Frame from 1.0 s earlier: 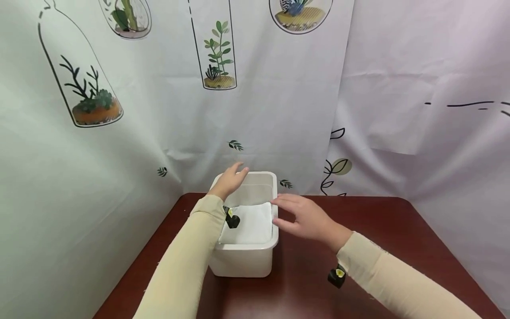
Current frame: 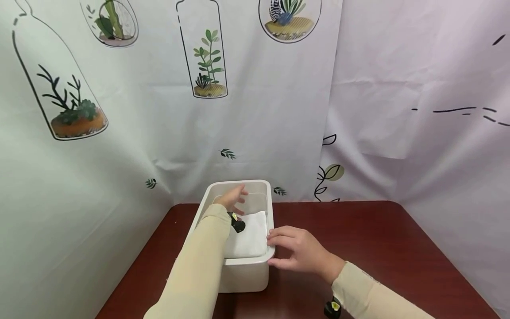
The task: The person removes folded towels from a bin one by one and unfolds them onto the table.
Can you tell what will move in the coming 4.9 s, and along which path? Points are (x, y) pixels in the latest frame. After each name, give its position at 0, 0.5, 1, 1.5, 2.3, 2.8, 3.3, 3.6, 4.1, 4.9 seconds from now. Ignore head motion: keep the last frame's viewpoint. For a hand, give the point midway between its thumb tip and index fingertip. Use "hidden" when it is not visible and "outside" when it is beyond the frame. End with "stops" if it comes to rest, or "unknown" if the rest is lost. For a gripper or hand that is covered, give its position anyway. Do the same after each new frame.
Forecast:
white towel: (247, 236) (247, 236) (247, 236) (247, 236) (247, 236) (247, 236) (247, 236) (239, 236) (231, 230) (232, 231)
left hand: (242, 191) (247, 199) (251, 204) (254, 207) (256, 221) (256, 221) (253, 222) (246, 223) (237, 224) (233, 215)

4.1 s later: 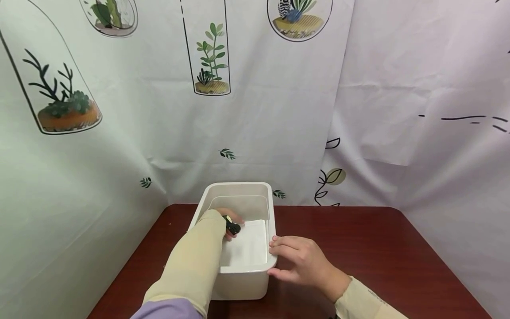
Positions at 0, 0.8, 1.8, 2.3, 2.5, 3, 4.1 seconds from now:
white towel: (245, 244) (242, 240) (242, 224) (245, 208) (246, 201) (254, 189) (323, 198)
left hand: (236, 228) (232, 218) (230, 195) (232, 175) (232, 167) (239, 153) (285, 152)
right hand: (265, 266) (265, 266) (270, 268) (265, 251) (269, 225) (283, 174) (316, 152)

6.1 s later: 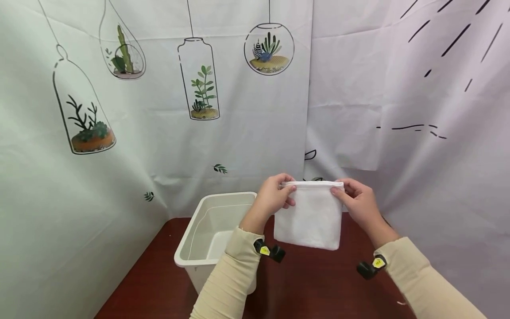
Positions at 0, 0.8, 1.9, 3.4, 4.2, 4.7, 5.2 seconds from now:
white towel: (308, 214) (309, 248) (306, 250) (302, 248) (304, 243) (312, 246) (322, 249)
left hand: (294, 188) (296, 224) (291, 226) (272, 242) (284, 246) (297, 258) (298, 259)
right hand: (331, 189) (328, 225) (320, 224) (286, 264) (318, 236) (335, 231) (363, 237)

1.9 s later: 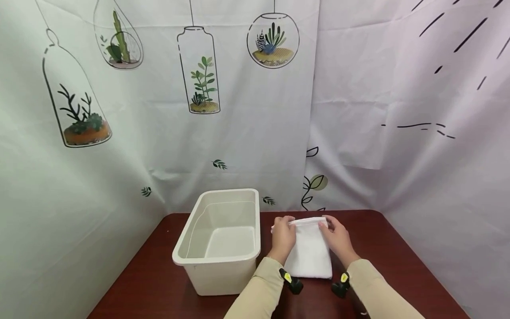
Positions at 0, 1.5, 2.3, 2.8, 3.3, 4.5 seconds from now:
white towel: (308, 249) (303, 247) (305, 242) (313, 245) (324, 248) (331, 250)
left hand: (292, 225) (273, 241) (285, 245) (298, 257) (298, 257) (306, 251)
right hand: (321, 222) (286, 263) (320, 235) (337, 231) (365, 236) (357, 244)

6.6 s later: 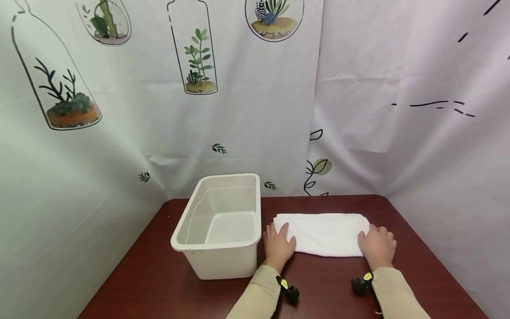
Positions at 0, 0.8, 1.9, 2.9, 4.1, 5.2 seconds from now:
left hand: (288, 233) (287, 226) (285, 219) (310, 245) (280, 231) (279, 247)
right hand: (368, 233) (363, 227) (365, 224) (365, 227) (385, 240) (370, 248)

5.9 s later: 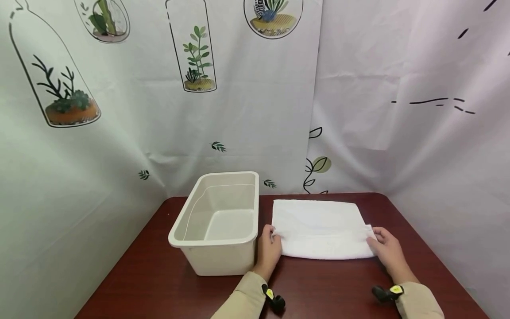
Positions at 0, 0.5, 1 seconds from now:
white towel: (322, 232) (322, 238) (325, 243)
left hand: (273, 238) (275, 262) (284, 255)
right hand: (368, 238) (384, 267) (376, 253)

